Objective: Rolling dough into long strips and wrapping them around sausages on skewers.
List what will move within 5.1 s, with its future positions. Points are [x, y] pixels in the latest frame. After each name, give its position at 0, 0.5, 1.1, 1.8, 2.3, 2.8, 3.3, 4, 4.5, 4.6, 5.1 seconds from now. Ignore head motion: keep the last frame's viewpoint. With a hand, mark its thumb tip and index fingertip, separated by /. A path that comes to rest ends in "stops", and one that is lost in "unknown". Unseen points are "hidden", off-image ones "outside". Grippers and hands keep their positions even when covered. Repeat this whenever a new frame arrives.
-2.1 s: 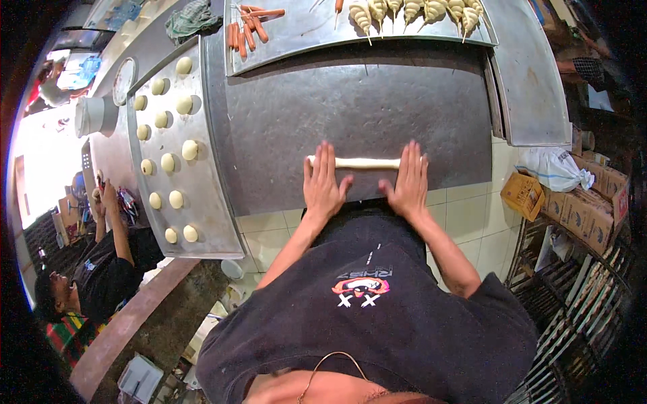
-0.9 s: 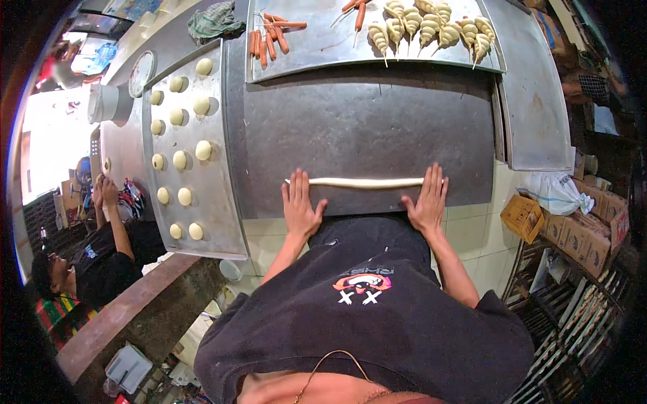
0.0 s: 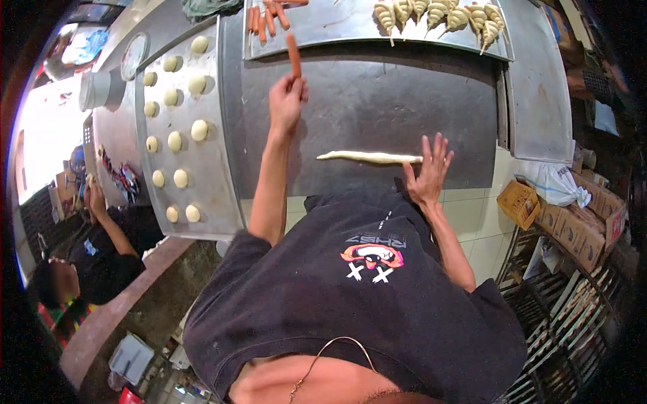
pale dough piece: [376, 158] [382, 159] [383, 156] [380, 154] [375, 163] [357, 143] [355, 139] [376, 135] [349, 115] [356, 118] [381, 106]
sausage on a skewer: [293, 56] [313, 134] [345, 132] [398, 197] [378, 166] [360, 140] [355, 138] [379, 137] [350, 112] [357, 116] [382, 108]
left hand: [304, 77]/[310, 79] [311, 153]/[317, 155] [331, 149]/[328, 154] [370, 187]/[369, 192] [358, 173]/[355, 181] [343, 159]/[338, 170] [333, 162]/[332, 170] [350, 159]/[355, 171] [349, 153]/[359, 148] [347, 154]/[356, 149] [360, 162]/[377, 147]
right hand: [403, 161]/[425, 136] [331, 158]/[332, 152] [378, 151]/[380, 143] [382, 140]/[388, 148] [380, 167]/[385, 161] [381, 169]/[384, 165] [387, 178]/[381, 166] [373, 162]/[371, 155] [406, 144]/[408, 134] [432, 136]/[434, 124] [369, 153]/[372, 145]

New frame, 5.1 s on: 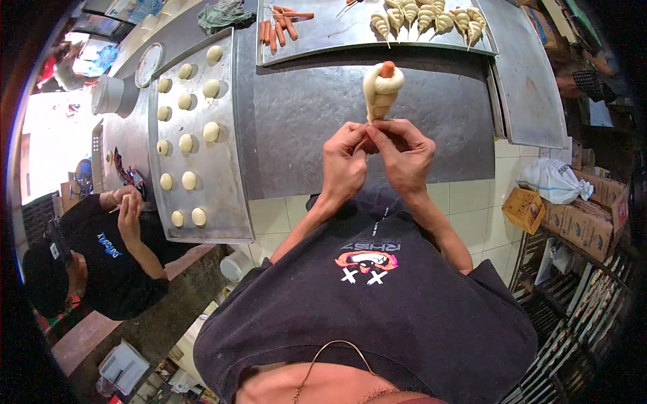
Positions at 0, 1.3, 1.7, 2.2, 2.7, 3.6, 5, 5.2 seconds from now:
pale dough piece: [381, 91] [389, 100] [352, 117] [347, 84] [361, 29] stops
sausage on a skewer: [382, 90] [389, 100] [351, 114] [346, 82] [361, 28] stops
pale dough piece: hidden hidden hidden hidden outside outside [405, 151] [389, 109]
pale dough piece: hidden hidden hidden hidden outside outside [279, 106] [277, 111]
left hand: [366, 144]/[380, 128] [384, 160]/[389, 165] [345, 108]/[352, 94] [324, 73]/[345, 61] [312, 71]/[309, 65] [322, 101]/[322, 100] [296, 126]/[288, 105] [325, 146]/[318, 130]
right hand: [374, 131]/[376, 124] [388, 131]/[406, 140] [370, 141]/[383, 144] [361, 110]/[358, 120] [385, 34]/[396, 41] outside [390, 169]/[397, 142] [361, 93]/[381, 65]

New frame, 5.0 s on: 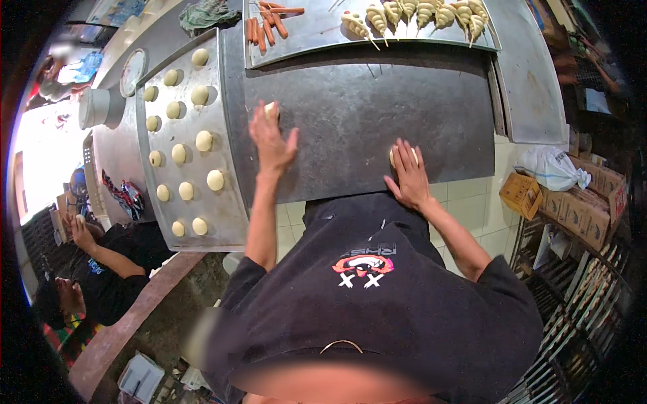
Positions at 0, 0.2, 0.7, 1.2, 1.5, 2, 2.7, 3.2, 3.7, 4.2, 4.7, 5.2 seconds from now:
pale dough piece: [405, 157] [387, 112] [392, 140] [390, 138] [386, 104] [394, 134] [394, 136] [393, 153] [389, 102] [380, 145] stops
sausage on a skewer: [288, 10] [288, 10] [288, 10] [288, 10] [288, 10] [288, 10] [288, 10] [288, 10] [288, 10] [288, 10] [273, 16] [316, 128]
left hand: [290, 130]/[280, 109] [321, 149]/[313, 133] [328, 134]/[323, 124] [381, 145]/[382, 123] [379, 90]/[356, 65] [371, 132]/[347, 105] [345, 123]/[315, 100] [342, 166]/[321, 138] [329, 93]/[301, 71] [306, 73]/[295, 50] [265, 38]/[263, 38] [317, 150]/[322, 152]
right hand: [389, 169]/[395, 142] [356, 91]/[377, 61] [359, 146]/[388, 111] [377, 150]/[388, 123] [383, 92]/[412, 70] [394, 138]/[430, 117] [414, 134]/[448, 116] unknown

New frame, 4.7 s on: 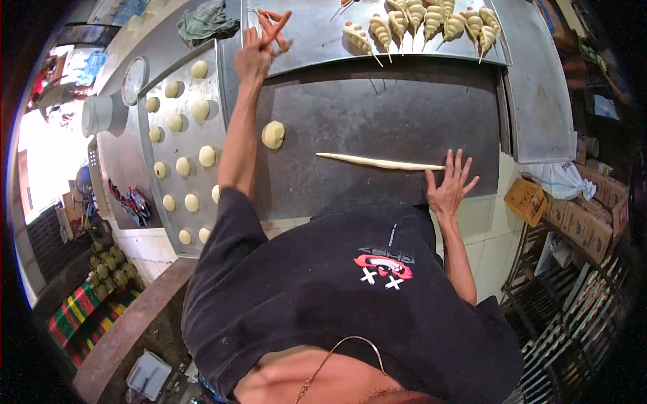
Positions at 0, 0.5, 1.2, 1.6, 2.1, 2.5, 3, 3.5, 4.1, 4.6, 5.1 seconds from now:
pale dough piece: [384, 164] [389, 165] [395, 168] [385, 130] [389, 160] [393, 183] [396, 193] [398, 202] [388, 183] [380, 165] [394, 148]
sausage on a skewer: [278, 26] [320, 148] [350, 146] [395, 189] [406, 224] [398, 211] [404, 212] [398, 210] [389, 180] [380, 167] [395, 150]
left hand: [270, 49]/[268, 48] [322, 167]/[327, 169] [333, 159]/[335, 168] [373, 184]/[366, 186] [378, 203]/[366, 213] [364, 203]/[364, 217] [376, 199]/[367, 211] [371, 203]/[363, 209] [373, 196]/[371, 215] [364, 190]/[372, 207] [373, 188]/[378, 174]
right hand: [429, 168]/[450, 149] [336, 157]/[337, 151] [369, 170]/[373, 147] [394, 135]/[397, 137] [400, 157]/[406, 155] [399, 176]/[407, 178] [400, 180]/[400, 173] [408, 186]/[401, 174] [410, 181]/[406, 171] [388, 181]/[389, 173] [381, 184]/[382, 174]

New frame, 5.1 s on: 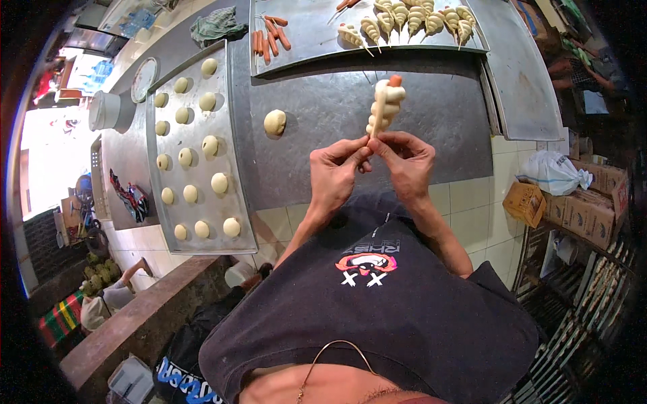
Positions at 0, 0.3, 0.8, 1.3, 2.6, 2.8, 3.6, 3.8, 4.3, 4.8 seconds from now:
pale dough piece: [384, 106] [369, 100] [389, 105] [398, 122] [366, 74] [345, 17] [310, 3] stops
sausage on a skewer: [385, 103] [368, 98] [390, 103] [400, 120] [367, 72] [345, 16] [311, 2] stops
pale dough piece: [275, 122] [275, 122] [275, 122] [275, 122] [275, 122] [275, 122] [322, 119] [393, 153] [378, 119] [387, 123]
left hand: [369, 150]/[372, 137] [364, 142]/[366, 134] [371, 145]/[376, 136] [364, 142]/[361, 141] [362, 113]/[368, 116] [355, 49]/[358, 55] [328, 132]/[327, 113] [380, 158]/[391, 129] [307, 156]/[302, 142] [344, 100]/[343, 93]
right hand: [376, 143]/[376, 135] [398, 125]/[398, 116] [378, 141]/[380, 137] [377, 146]/[385, 139] [360, 119]/[371, 114] [370, 117]/[373, 107] [393, 124]/[392, 119] [402, 130]/[400, 124] [358, 99]/[385, 68] [357, 97]/[378, 72]

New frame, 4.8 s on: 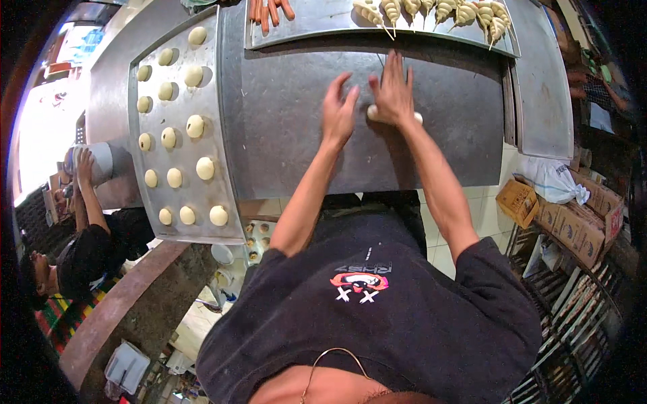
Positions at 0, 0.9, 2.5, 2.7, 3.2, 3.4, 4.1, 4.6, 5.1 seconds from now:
pale dough piece: [394, 116] [379, 143] [375, 125] [374, 103] [382, 160] [380, 163] [364, 150] [376, 157] [366, 150]
sausage on a skewer: outside outside outside outside outside outside [284, 152] [302, 136] [312, 132]
left hand: [347, 86]/[347, 76] [370, 154]/[357, 117] [324, 118]/[293, 96] [317, 86]/[290, 66] [334, 66]/[324, 44] outside [293, 163]/[299, 164] [307, 151]/[311, 151] [310, 146]/[311, 151]
right hand: [363, 82]/[388, 56] [383, 157]/[408, 121] [422, 119]/[452, 97] [427, 90]/[454, 71] [417, 165]/[440, 145] [417, 165]/[439, 145] [365, 138]/[374, 112] [314, 152]/[313, 147] [360, 155]/[358, 138]

